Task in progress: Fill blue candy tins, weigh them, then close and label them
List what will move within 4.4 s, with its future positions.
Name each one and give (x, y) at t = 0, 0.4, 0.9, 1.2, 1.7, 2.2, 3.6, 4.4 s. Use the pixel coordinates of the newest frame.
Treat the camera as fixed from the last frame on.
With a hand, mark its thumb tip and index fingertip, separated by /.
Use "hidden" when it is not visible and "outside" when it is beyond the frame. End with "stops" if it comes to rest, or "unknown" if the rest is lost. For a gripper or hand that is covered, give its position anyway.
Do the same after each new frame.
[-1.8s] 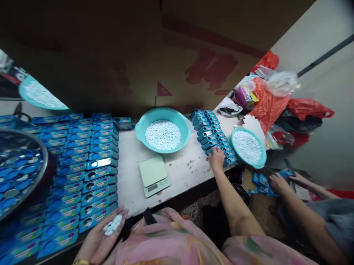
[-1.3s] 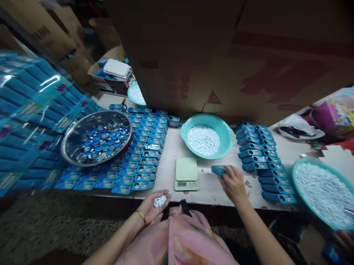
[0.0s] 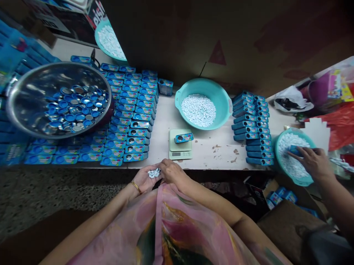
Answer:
blue candy tin: hidden hidden hidden hidden hidden hidden (250, 135) (179, 138)
handful of white candies: (154, 173) (159, 167) (156, 168) (156, 169) (159, 177) (159, 172) hidden (155, 167)
left hand: (157, 168)/(161, 164) (161, 162)/(167, 159) (159, 163)/(165, 159) (158, 165)/(165, 159) (162, 174)/(168, 167) (162, 167)/(167, 163) unknown
right hand: (161, 173)/(159, 169) (177, 153)/(173, 151) (183, 139)/(179, 137) (199, 144)/(194, 140) (165, 175)/(163, 172) (175, 158)/(172, 154) (249, 138)/(248, 136) (167, 163)/(164, 156)

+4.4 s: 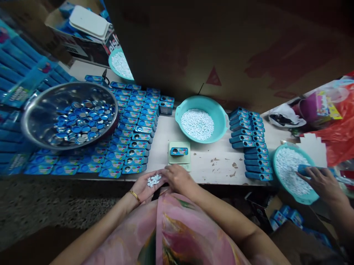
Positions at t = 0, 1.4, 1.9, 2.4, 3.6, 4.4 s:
blue candy tin: hidden hidden hidden hidden (242, 142) (180, 152)
handful of white candies: (154, 180) (157, 176) hidden hidden (146, 175) (150, 184)
left hand: (157, 172)/(160, 171) (159, 168)/(164, 168) (161, 179)/(163, 180) (159, 180)/(161, 180) (150, 170)/(151, 169) (154, 176)/(156, 177)
right hand: (166, 176)/(164, 168) (178, 152)/(175, 150) (155, 195)/(154, 195) unknown

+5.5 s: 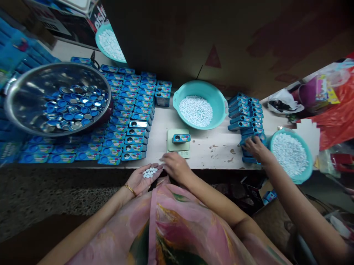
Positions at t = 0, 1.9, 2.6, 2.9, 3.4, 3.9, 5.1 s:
blue candy tin: (181, 138) (208, 103) (185, 137) (182, 142) stops
handful of white candies: (150, 172) hidden (161, 135) (152, 160) (152, 173) (158, 170) (156, 164)
right hand: (166, 164)/(163, 159) (209, 108)/(204, 101) (188, 142)/(190, 135) (187, 156)/(187, 144) (157, 175)/(156, 171) (166, 169)/(162, 165) (193, 143)/(191, 142)

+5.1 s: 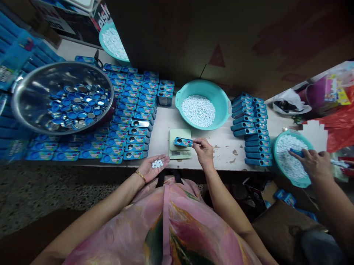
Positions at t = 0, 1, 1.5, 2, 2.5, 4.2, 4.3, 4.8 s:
handful of white candies: (158, 163) (162, 172) (167, 156) (163, 167) stops
left hand: (160, 158)/(165, 155) (167, 165)/(169, 166) (171, 149)/(177, 148) (166, 159)/(170, 158) (166, 161)/(174, 159) (165, 161)/(172, 160) stops
right hand: (194, 144)/(193, 142) (166, 179)/(166, 174) (182, 147)/(179, 145) (168, 171)/(165, 164) (175, 165)/(171, 164) (164, 176)/(162, 173) (162, 177)/(161, 175) (178, 153)/(174, 151)

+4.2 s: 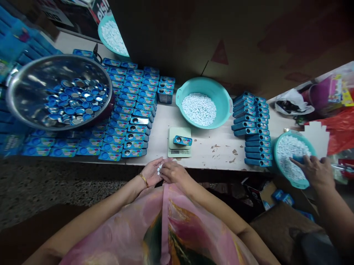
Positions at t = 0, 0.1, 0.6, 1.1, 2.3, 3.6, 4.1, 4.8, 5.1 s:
handful of white candies: (159, 169) (159, 169) (161, 167) (161, 168) (139, 161) (148, 162) (149, 161) (155, 155) (158, 148)
left hand: (164, 159)/(171, 159) (164, 160)/(171, 159) (165, 160)/(170, 160) (165, 162)/(171, 161) (142, 156)/(146, 150) (151, 157)/(155, 153) (149, 156)/(154, 153) (156, 151)/(160, 147) (157, 142)/(162, 140)
right hand: (163, 174)/(161, 171) (161, 175)/(160, 173) (177, 152)/(173, 150) (162, 179)/(161, 179) (185, 106)/(182, 100) (208, 141)/(207, 137) (203, 146)/(202, 140) (193, 144)/(196, 133) (181, 142)/(182, 133)

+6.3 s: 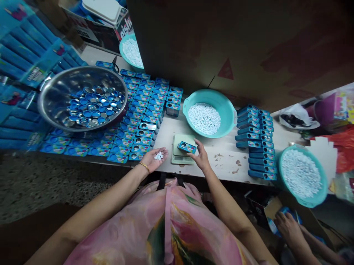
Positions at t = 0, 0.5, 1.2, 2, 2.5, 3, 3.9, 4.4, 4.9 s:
blue candy tin: (187, 147) (187, 146) (187, 147) (170, 117) (172, 113) stops
blue candy tin: hidden hidden hidden hidden (261, 148) (235, 146) (187, 144) stops
handful of white candies: (159, 155) (155, 162) (154, 163) (146, 167) (160, 163) (164, 169) (155, 168) (156, 166) hidden
left hand: (160, 150)/(163, 148) (158, 160)/(161, 154) (157, 159)/(160, 154) (149, 162)/(152, 158) (163, 161)/(166, 157) (168, 164)/(170, 161) (159, 163)/(161, 160) (158, 165)/(161, 157) (172, 155)/(173, 151)
right hand: (190, 152)/(195, 141) (213, 156)/(213, 152) (189, 153)/(194, 141) (173, 119)/(171, 112) (278, 159)/(272, 155) unknown

